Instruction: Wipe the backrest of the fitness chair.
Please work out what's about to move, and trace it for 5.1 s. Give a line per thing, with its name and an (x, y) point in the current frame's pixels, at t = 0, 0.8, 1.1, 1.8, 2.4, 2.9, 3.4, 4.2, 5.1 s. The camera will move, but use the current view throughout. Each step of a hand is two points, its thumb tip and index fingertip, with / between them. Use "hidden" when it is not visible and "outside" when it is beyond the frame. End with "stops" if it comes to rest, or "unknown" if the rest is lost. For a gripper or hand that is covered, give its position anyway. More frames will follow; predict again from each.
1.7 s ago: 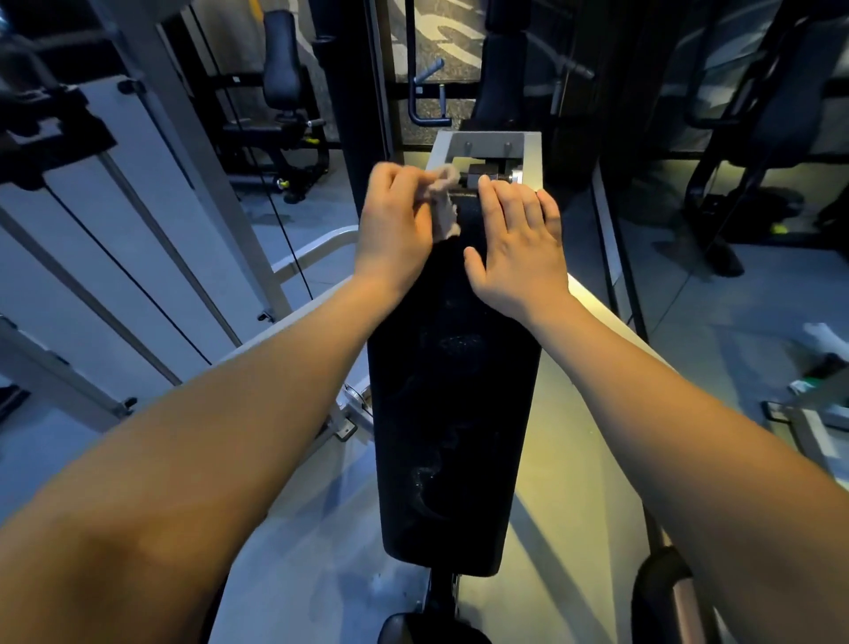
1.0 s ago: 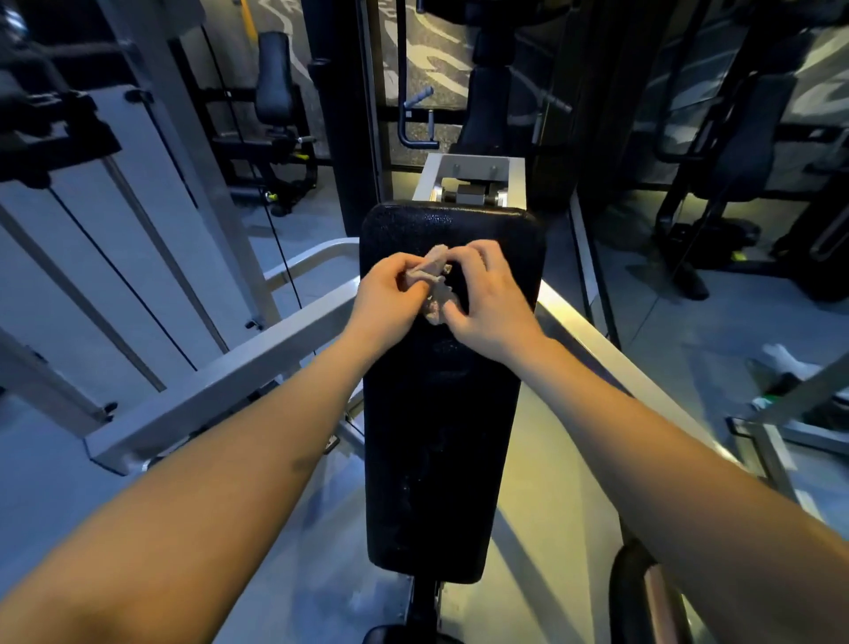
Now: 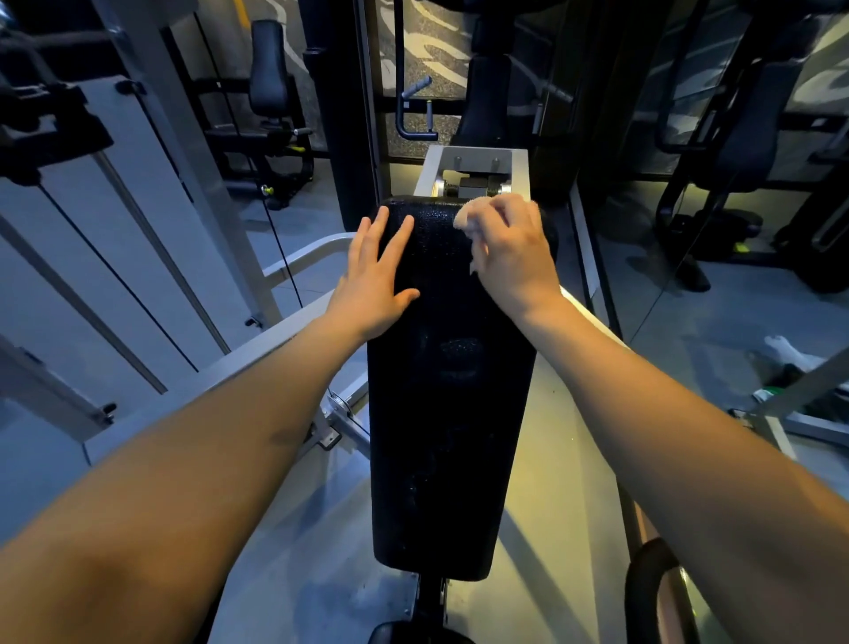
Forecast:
crumpled white wipe: (470, 226) (486, 235) (484, 291) (468, 296) (471, 246) (423, 289) (419, 341) (407, 336) (449, 365)
left hand: (414, 292)/(405, 218) (409, 292)/(403, 218) (408, 293)/(402, 219) (409, 296)/(404, 225) (380, 326)/(391, 258) (374, 325)/(392, 257) (374, 325)/(391, 259) (374, 331)/(390, 265) (403, 332)/(391, 265)
right hand: (476, 232)/(470, 217) (499, 252)/(488, 232) (493, 304)/(481, 294) (489, 307)/(477, 295) (478, 269)/(466, 247) (445, 302)/(436, 284) (436, 348)/(436, 340) (421, 352)/(414, 341) (465, 374)/(462, 364)

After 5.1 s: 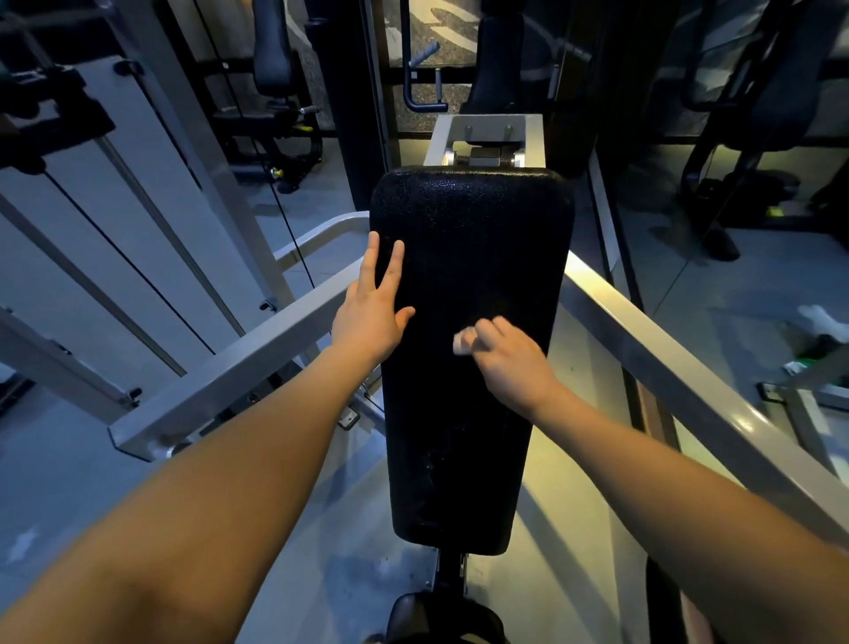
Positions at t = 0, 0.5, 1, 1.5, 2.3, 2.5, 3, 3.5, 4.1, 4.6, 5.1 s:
crumpled white wipe: (462, 343) (478, 357) (496, 351) (518, 305) (555, 270) (557, 247) (521, 158) (520, 175) (572, 224) (569, 268) (564, 267)
left hand: (413, 310)/(398, 240) (419, 323)/(427, 255) (438, 300)/(445, 248) (492, 237)/(491, 155) (505, 234)/(491, 161) (504, 234)/(492, 161) (498, 238)/(487, 156) (495, 236)/(478, 160) (513, 215)/(481, 165) (541, 208)/(515, 157) (539, 214)/(510, 162)
right hand: (479, 352)/(475, 342) (496, 377)/(490, 362) (520, 363)/(507, 353) (539, 313)/(520, 306) (574, 291)/(558, 267) (578, 263)/(569, 238) (543, 165)/(519, 166) (530, 175)/(517, 175) (585, 228)/(563, 230) (581, 271)/(561, 265) (580, 270)/(558, 266)

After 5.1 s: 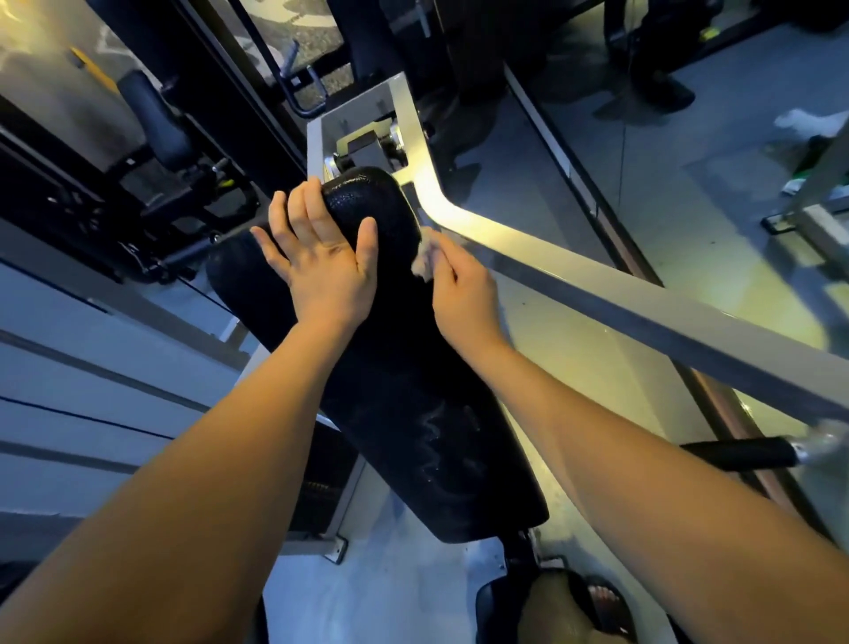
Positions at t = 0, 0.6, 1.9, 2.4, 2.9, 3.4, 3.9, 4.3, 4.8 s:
crumpled white wipe: (423, 258) (455, 291) (481, 348) (471, 326) (463, 331) (423, 264) (303, 184) (267, 216) (287, 254)
left hand: (364, 221)/(309, 183) (363, 220)/(306, 183) (360, 219)/(306, 186) (359, 219)/(305, 188) (361, 220)/(307, 189) (354, 234)/(314, 182) (231, 293)/(206, 230) (216, 310)/(205, 238) (220, 317)/(203, 238)
right hand: (439, 253)/(419, 258) (464, 301)/(438, 304) (489, 354)/(470, 366) (481, 343)/(477, 361) (474, 340)/(461, 356) (435, 264)/(427, 276) (330, 209)/(315, 212) (294, 215)/(286, 217) (328, 276)/(291, 266)

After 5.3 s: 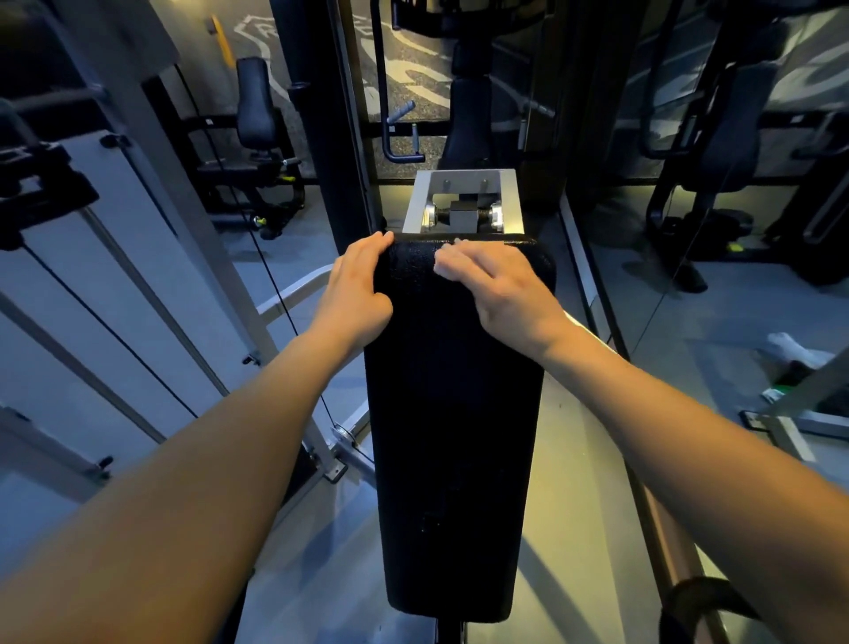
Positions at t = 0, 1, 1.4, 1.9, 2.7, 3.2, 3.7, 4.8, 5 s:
crumpled white wipe: (448, 252) (397, 269) (399, 239) (399, 277) outside outside outside (409, 447) (407, 423)
left hand: (372, 301)/(387, 234) (346, 334)/(362, 281) (354, 345)/(358, 286) (339, 432)/(352, 413) outside outside (385, 624)/(428, 618) (368, 479)/(387, 468) (365, 482)/(387, 470)
right hand: (475, 280)/(444, 258) (402, 294)/(394, 280) (410, 246)/(411, 242) (413, 315)/(391, 292) outside/(453, 626) outside (429, 632)/(429, 612) (426, 457)/(419, 438) (421, 431)/(413, 415)

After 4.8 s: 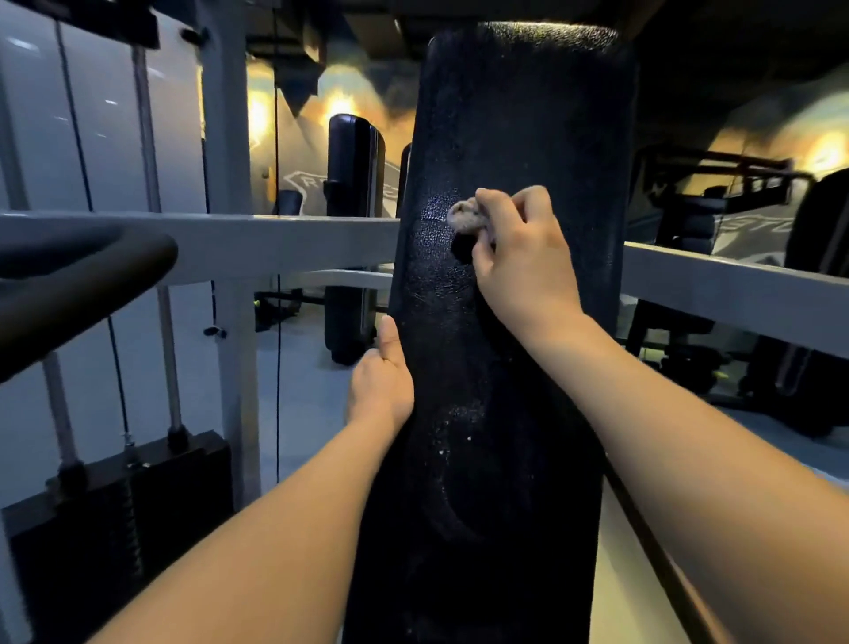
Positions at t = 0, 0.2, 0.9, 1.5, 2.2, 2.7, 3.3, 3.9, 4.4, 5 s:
crumpled white wipe: (466, 216) (458, 218) (421, 249) (450, 159) (421, 188) (514, 159) (515, 175) (507, 152) (496, 160) (450, 218)
right hand: (487, 237)/(483, 196) (475, 231)/(468, 205) (432, 263)/(428, 233) (460, 164)/(454, 161) (429, 194)/(424, 193) (522, 169)/(508, 166) (522, 201)/(527, 166) (516, 166)/(506, 154) (512, 166)/(497, 157) (467, 239)/(459, 223)

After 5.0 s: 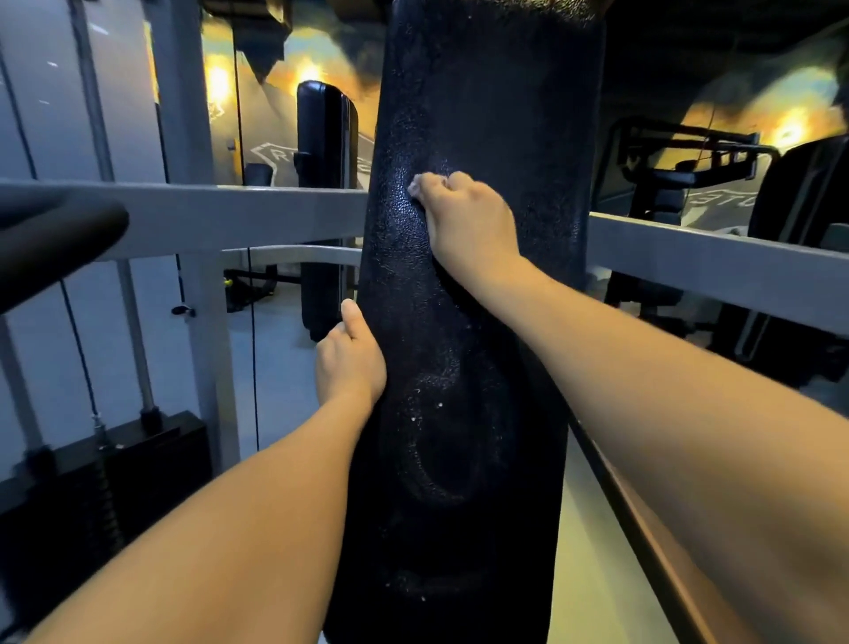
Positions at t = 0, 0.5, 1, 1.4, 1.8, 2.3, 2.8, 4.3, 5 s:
crumpled white wipe: (418, 187) (371, 212) (352, 247) (435, 186) (498, 184) (480, 190) (534, 253) (608, 209) (594, 195)
left hand: (342, 301)/(367, 336) (338, 302)/(368, 334) (334, 301)/(367, 328) (337, 302)/(363, 328) (342, 304)/(366, 335) (340, 305)/(365, 337) (344, 303)/(348, 320) (519, 277)/(511, 223) (518, 281)/(512, 223)
right hand: (435, 208)/(426, 192) (400, 236)/(381, 228) (372, 259)/(369, 258) (450, 224)/(451, 212) (504, 196)/(509, 176) (487, 213)/(484, 195) (539, 251)/(554, 213) (610, 215)/(626, 196) (592, 194)/(577, 192)

